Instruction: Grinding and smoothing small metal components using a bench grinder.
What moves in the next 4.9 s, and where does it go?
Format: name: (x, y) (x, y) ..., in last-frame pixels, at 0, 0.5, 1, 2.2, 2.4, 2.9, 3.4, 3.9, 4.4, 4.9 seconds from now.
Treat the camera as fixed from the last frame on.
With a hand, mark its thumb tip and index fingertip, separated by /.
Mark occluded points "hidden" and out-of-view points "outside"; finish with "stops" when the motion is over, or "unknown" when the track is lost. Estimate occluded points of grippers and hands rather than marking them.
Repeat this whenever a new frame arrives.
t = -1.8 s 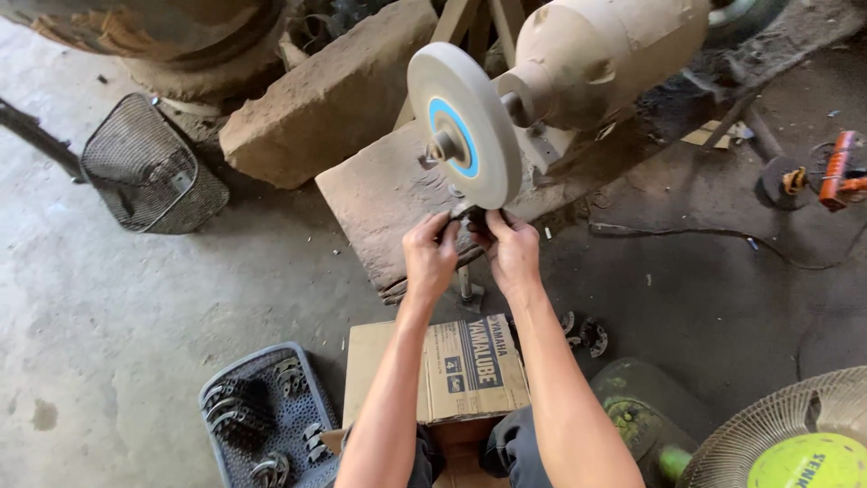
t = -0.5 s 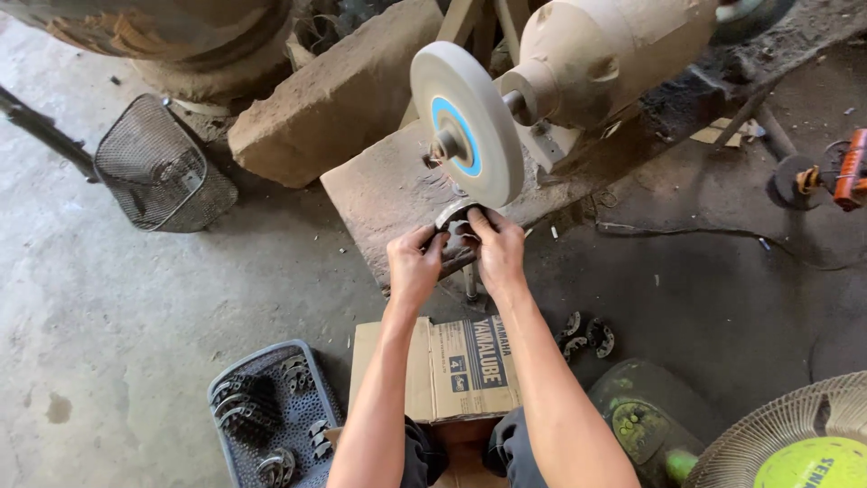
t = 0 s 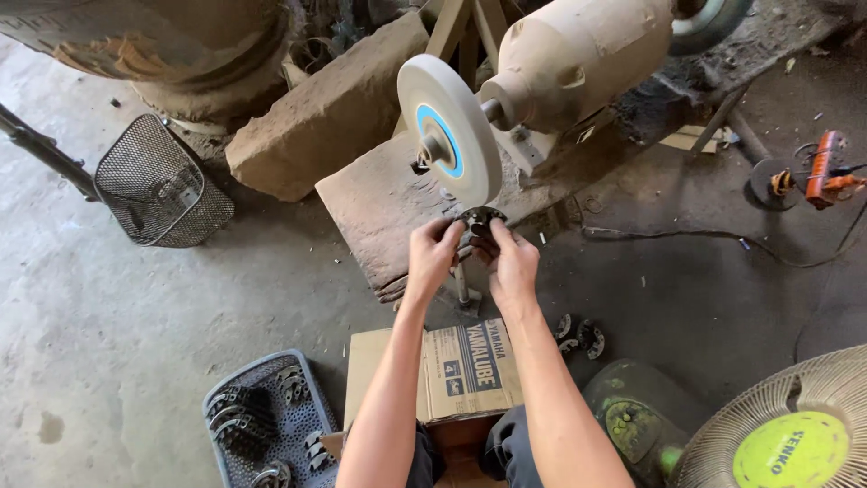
curved metal clutch shoe: (478, 218) (476, 218) (456, 220) (332, 307) (133, 428) (252, 384) (316, 429) stops
left hand: (459, 223)/(462, 230) (464, 225)/(468, 229) (452, 240)/(458, 241) (400, 291)/(398, 276) (305, 340)/(310, 330) (322, 376)/(323, 383) (296, 359)/(292, 362) (459, 309)/(458, 296) (610, 322)/(603, 303) (573, 323)/(569, 298)
right hand: (498, 221)/(487, 220) (497, 211)/(488, 212) (477, 212)/(467, 216) (395, 244)/(387, 251) (302, 310)/(303, 309) (273, 346)/(277, 341) (292, 337)/(294, 330) (480, 264)/(475, 265) (611, 346)/(615, 350) (581, 322)/(585, 321)

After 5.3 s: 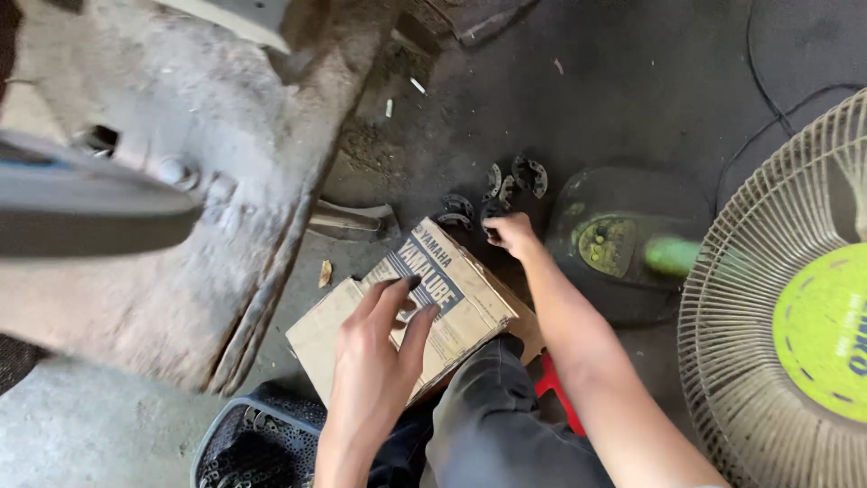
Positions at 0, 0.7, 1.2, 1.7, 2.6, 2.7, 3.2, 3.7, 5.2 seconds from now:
curved metal clutch shoe: (493, 220) (312, 300) (249, 272) (234, 280) (235, 285) (234, 286) (234, 295) (232, 302) (216, 302)
left hand: (432, 309)/(415, 280) (338, 294)/(334, 282) (260, 267)/(258, 253) (258, 265)/(248, 251) (266, 269)/(261, 258) (267, 269)/(260, 260) (263, 275)/(252, 265) (265, 284)/(253, 271) (265, 293)/(260, 278)
right hand: (484, 220)/(489, 220) (346, 257)/(329, 245) (317, 208)/(310, 201) (293, 215)/(282, 198) (297, 213)/(285, 199) (297, 214)/(285, 200) (295, 216)/(285, 204) (287, 224)/(274, 210) (265, 240)/(252, 230)

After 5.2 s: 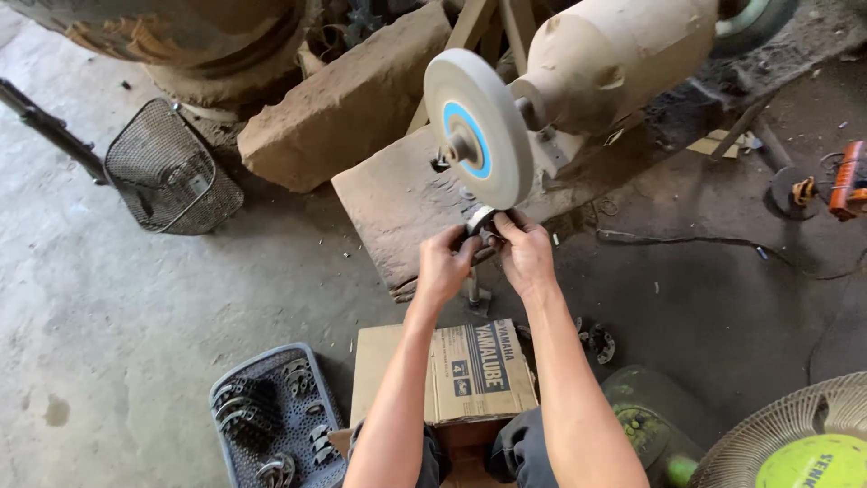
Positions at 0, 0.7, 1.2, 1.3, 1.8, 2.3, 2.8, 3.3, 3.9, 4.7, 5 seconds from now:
curved metal clutch shoe: (481, 221) (479, 217) (476, 215) (473, 218) (476, 216) (470, 219) (475, 216) (480, 218) (476, 220) (465, 217) (460, 220)
left hand: (474, 239)/(472, 231) (472, 239)/(472, 231) (461, 237)/(458, 226) (457, 239)/(455, 228) (468, 238)/(468, 229) (461, 236)/(458, 230) (463, 237)/(459, 222) (471, 230)/(466, 215) (463, 239)/(462, 229) (454, 235)/(451, 223) (450, 235)/(446, 222)

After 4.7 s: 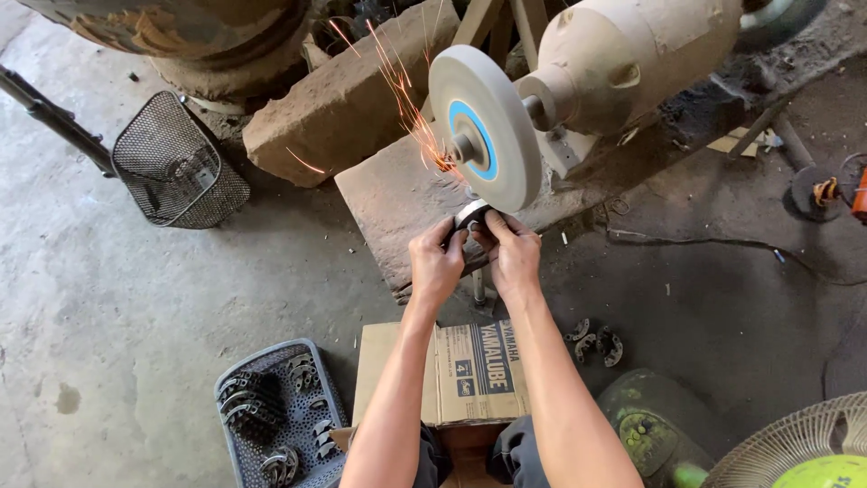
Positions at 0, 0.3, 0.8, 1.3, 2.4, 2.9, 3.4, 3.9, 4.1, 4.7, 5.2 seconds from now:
curved metal clutch shoe: (471, 214) (467, 217) (480, 219) (498, 215) (494, 218) (502, 221) (487, 213) (511, 215) (506, 212) (483, 216) (490, 218)
left hand: (460, 232)/(457, 220) (456, 232)/(452, 219) (463, 235)/(457, 222) (495, 233)/(493, 227) (486, 235)/(480, 223) (499, 231)/(494, 222) (478, 233)/(474, 222) (504, 224)/(500, 219) (503, 227)/(504, 225) (475, 237)/(469, 227) (484, 233)/(482, 230)
right hand: (493, 212)/(488, 207) (492, 213)/(487, 208) (500, 221)/(493, 213) (524, 208)/(517, 200) (521, 214)/(514, 211) (529, 208)/(522, 199) (510, 208)/(504, 200) (538, 205)/(531, 198) (527, 202)/(520, 197) (502, 209)/(497, 199) (513, 211)/(506, 204)

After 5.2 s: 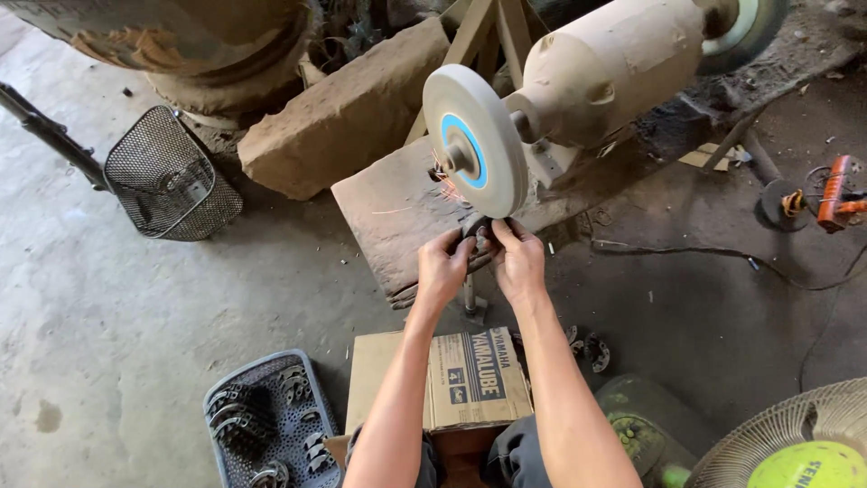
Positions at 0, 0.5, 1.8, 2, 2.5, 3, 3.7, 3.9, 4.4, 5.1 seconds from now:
curved metal clutch shoe: (477, 225) (463, 222) (466, 220) (465, 217) (457, 221) (462, 219) (464, 220) (465, 219) (494, 222) (483, 225)
left hand: (471, 240)/(470, 237) (455, 240)/(456, 236) (457, 239)/(453, 234) (454, 238)/(453, 229) (440, 240)/(440, 227) (451, 237)/(450, 226) (455, 233)/(451, 219) (449, 238)/(446, 223) (477, 224)/(481, 226) (472, 239)/(478, 241)
right hand: (498, 219)/(492, 212) (480, 218)/(475, 213) (485, 219)/(480, 214) (483, 218)/(478, 213) (473, 224)/(465, 220) (481, 220)/(474, 214) (487, 221)/(481, 217) (483, 222)/(475, 217) (510, 228)/(505, 225) (495, 218)/(491, 214)

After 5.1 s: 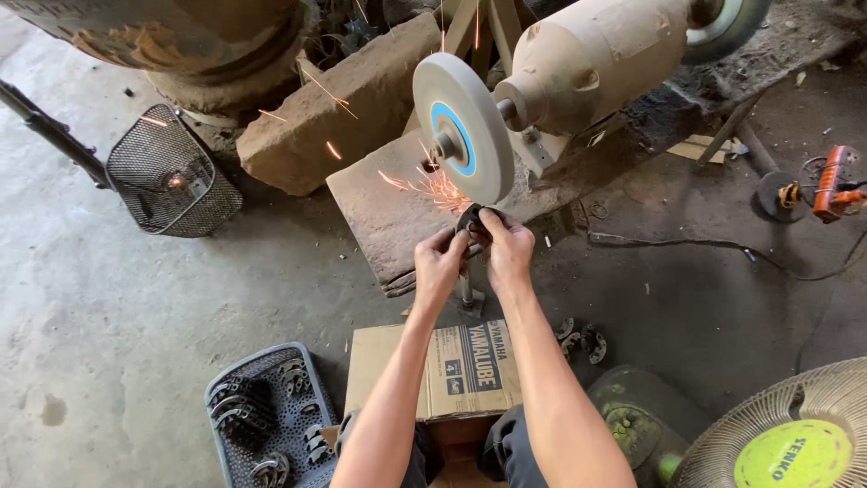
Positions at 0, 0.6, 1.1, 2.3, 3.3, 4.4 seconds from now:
curved metal clutch shoe: (475, 218) (477, 214) (476, 212) (381, 303) (464, 212) (448, 212)
left hand: (464, 232)/(471, 235) (457, 226)/(454, 208) (463, 223)/(461, 203) (388, 338)/(384, 315) (453, 231)/(452, 228) (438, 225)/(432, 214)
right hand: (486, 211)/(483, 208) (495, 218)/(487, 212) (500, 212)/(492, 208) (391, 286)/(382, 289) (477, 210)/(472, 206) (466, 211)/(462, 207)

